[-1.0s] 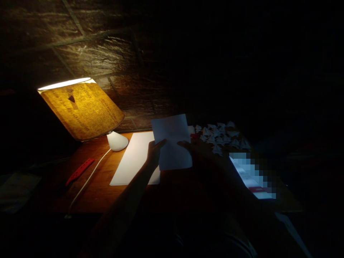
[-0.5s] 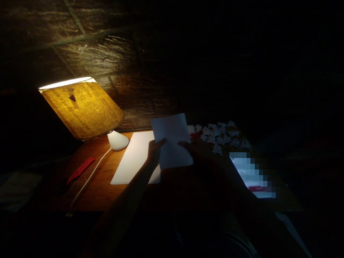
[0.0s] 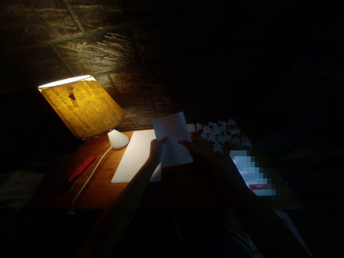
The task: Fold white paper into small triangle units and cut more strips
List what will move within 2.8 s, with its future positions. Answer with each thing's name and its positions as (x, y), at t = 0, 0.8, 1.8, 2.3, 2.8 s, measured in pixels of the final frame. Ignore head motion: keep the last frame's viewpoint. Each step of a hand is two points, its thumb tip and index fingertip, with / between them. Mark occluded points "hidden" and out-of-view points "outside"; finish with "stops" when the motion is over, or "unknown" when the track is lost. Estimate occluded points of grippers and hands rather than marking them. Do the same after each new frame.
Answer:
white folded paper sheet: (173, 140) (168, 137) (168, 136) (164, 135) (165, 135)
left hand: (170, 138)/(167, 140) (165, 136)/(163, 138) (164, 135)/(162, 138) (160, 134)/(159, 138) (160, 134)/(158, 137)

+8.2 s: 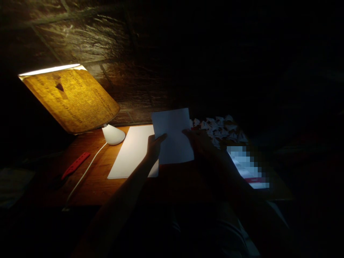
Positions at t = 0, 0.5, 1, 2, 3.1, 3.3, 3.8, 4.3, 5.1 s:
white folded paper sheet: (173, 136) (171, 135) (170, 133) (165, 131) (165, 132) (168, 133) (167, 132) (168, 134) (165, 132)
left hand: (169, 135)/(167, 138) (167, 133)/(164, 137) (165, 132)/(163, 135) (162, 130)/(159, 133) (162, 131)/(159, 134) (163, 131)/(160, 135) (163, 131)/(160, 134) (164, 132)/(161, 135) (161, 131)/(159, 134)
right hand: (183, 130)/(188, 139) (181, 131)/(187, 141) (181, 132)/(188, 143) (179, 134)/(184, 143) (187, 149)/(191, 153) (197, 155)/(201, 159) (196, 153)/(200, 157) unknown

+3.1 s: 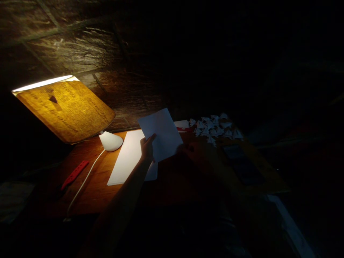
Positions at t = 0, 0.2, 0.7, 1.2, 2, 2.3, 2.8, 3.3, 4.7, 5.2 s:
white folded paper sheet: (161, 135) (163, 135) (163, 135) (164, 137) (161, 135) (161, 135) (160, 134) (159, 133) (172, 146) (172, 149)
left hand: (157, 134)/(155, 138) (158, 134)/(156, 138) (159, 134)/(156, 138) (160, 135)/(157, 138) (157, 134)/(156, 137) (156, 134)/(155, 136) (155, 134)/(154, 136) (154, 133)/(153, 136) (163, 141)/(160, 139) (167, 144)/(164, 143)
right hand: (183, 150)/(188, 153) (193, 156)/(198, 159) (193, 153)/(197, 157) unknown

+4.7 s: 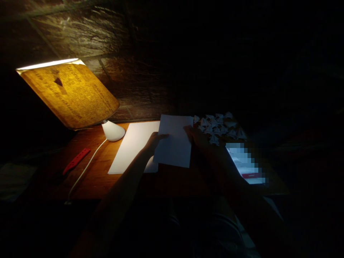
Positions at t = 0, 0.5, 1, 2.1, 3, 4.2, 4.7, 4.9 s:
white folded paper sheet: (175, 140) (174, 144) (171, 138) (181, 160) stops
left hand: (166, 135)/(163, 132) (170, 138)/(167, 137) (164, 131)/(162, 133) (181, 152)/(187, 141) (181, 154)/(187, 141) (181, 153)/(190, 144) stops
right hand: (185, 124)/(185, 134) (189, 121)/(191, 133) (180, 138)/(182, 134) (175, 170)/(186, 148) (174, 172)/(183, 149) (182, 172)/(186, 153) (188, 185)/(190, 159) (188, 189)/(191, 163)

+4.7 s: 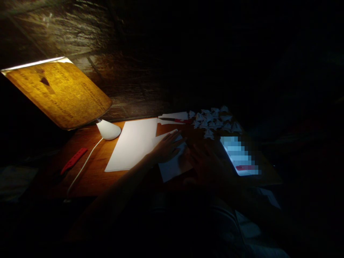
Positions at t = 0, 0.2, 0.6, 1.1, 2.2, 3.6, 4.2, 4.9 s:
left hand: (177, 150)/(186, 139) (177, 149)/(186, 139) (177, 149)/(186, 138) (177, 150)/(186, 139) (179, 148)/(181, 135) (178, 138)/(181, 129) (178, 136)/(181, 132) (177, 137)/(182, 135)
right hand: (183, 179)/(185, 154) (183, 183)/(186, 158) (185, 189)/(190, 164) (186, 174)/(191, 162) (178, 170)/(187, 147) (173, 157)/(182, 138) (173, 152)/(179, 137) (174, 150)/(179, 138)

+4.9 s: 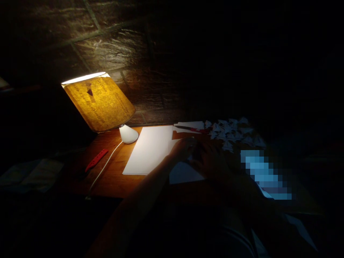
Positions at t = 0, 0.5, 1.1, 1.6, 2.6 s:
left hand: (193, 146)/(198, 144) (193, 145)/(197, 143) (193, 148)/(197, 142) (193, 148)/(197, 138) (177, 136)/(178, 133)
right hand: (190, 160)/(195, 147) (192, 160)/(198, 157) (198, 178)/(200, 168) (201, 183)/(201, 175) (188, 151)/(188, 140)

